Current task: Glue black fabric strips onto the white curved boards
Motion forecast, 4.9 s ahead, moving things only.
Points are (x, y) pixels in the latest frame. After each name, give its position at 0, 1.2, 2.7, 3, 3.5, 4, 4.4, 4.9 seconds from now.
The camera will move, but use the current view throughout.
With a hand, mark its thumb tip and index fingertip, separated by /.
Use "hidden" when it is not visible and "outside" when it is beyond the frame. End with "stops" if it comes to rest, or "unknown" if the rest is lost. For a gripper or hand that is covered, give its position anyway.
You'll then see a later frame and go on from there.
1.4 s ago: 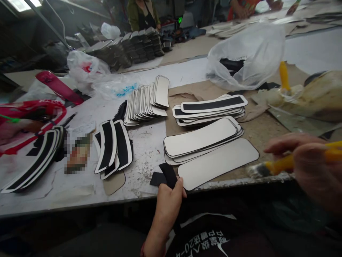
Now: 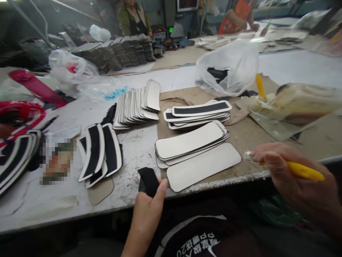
yellow-handled glue brush: (289, 167) hidden (183, 168) (182, 168) (237, 153) (231, 155) (231, 155) (230, 158)
bunch of black fabric strips: (149, 182) (174, 205) (156, 176) (157, 175) (158, 177) (160, 175) (162, 173) (164, 172)
black fabric strip: hidden hidden (189, 178) (189, 177) (205, 173) stops
left hand: (169, 180)/(167, 188) (189, 210)/(194, 220) (170, 185)/(167, 195) (174, 176)/(168, 189) (175, 179)/(166, 193) (179, 177)/(167, 193) (179, 178)/(169, 193) (176, 179)/(167, 189)

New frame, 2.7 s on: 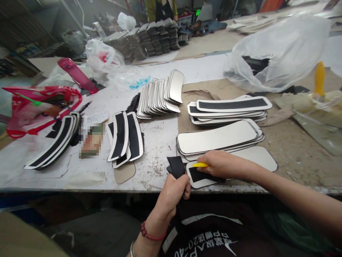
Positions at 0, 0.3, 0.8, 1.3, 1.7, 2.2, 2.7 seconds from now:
yellow-handled glue brush: (203, 166) (202, 166) (272, 159) (262, 161) (261, 160) (259, 163) (292, 157)
bunch of black fabric strips: (176, 168) (177, 168) (178, 170) (181, 169) (182, 167) stops
white curved board: (235, 161) (235, 161) (235, 161) (235, 161) (235, 161) (235, 161) (243, 175)
black fabric strip: (209, 176) (210, 176) (230, 175) (226, 175) (227, 174) (226, 175) (232, 176)
left hand: (189, 180)/(187, 190) (195, 172)/(188, 184) (196, 175)/(185, 188) stops
right hand: (199, 169)/(203, 173) (200, 170)/(203, 173) (259, 164)/(269, 171) (255, 165)/(260, 168) (255, 165)/(260, 168) (255, 166)/(259, 166) (271, 159)/(287, 170)

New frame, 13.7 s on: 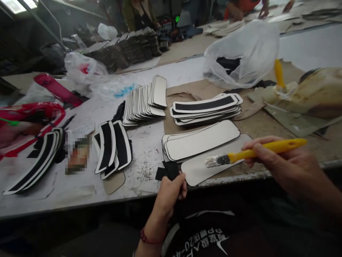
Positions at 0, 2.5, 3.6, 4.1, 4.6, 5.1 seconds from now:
yellow-handled glue brush: hidden hidden outside (195, 163) (191, 163) (258, 151)
bunch of black fabric strips: (169, 171) hidden (164, 197) (164, 172) (167, 170) (164, 172)
black fabric strip: hidden hidden (297, 180) (198, 174) (197, 173) (213, 169)

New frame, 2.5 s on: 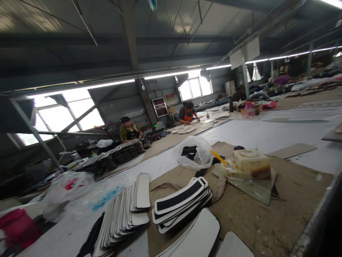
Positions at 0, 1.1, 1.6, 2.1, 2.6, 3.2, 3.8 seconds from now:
yellow-handled glue brush: hidden (243, 225) outside outside (245, 246) (240, 244) (239, 244)

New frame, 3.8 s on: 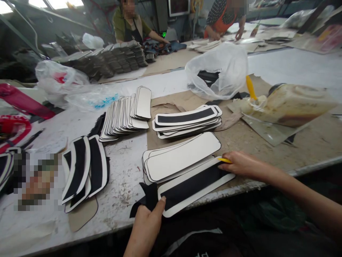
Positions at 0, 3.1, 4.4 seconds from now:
yellow-handled glue brush: (226, 161) (250, 190) (231, 113)
bunch of black fabric strips: (148, 198) (127, 210) (131, 114)
white curved board: (194, 185) (203, 187) (185, 113)
black fabric strip: (194, 185) (203, 186) (185, 112)
left hand: (165, 196)/(156, 225) (143, 204)/(141, 226) (151, 113)/(147, 118)
right hand: (220, 166)/(225, 168) (239, 161)/(247, 181) (214, 101)/(221, 113)

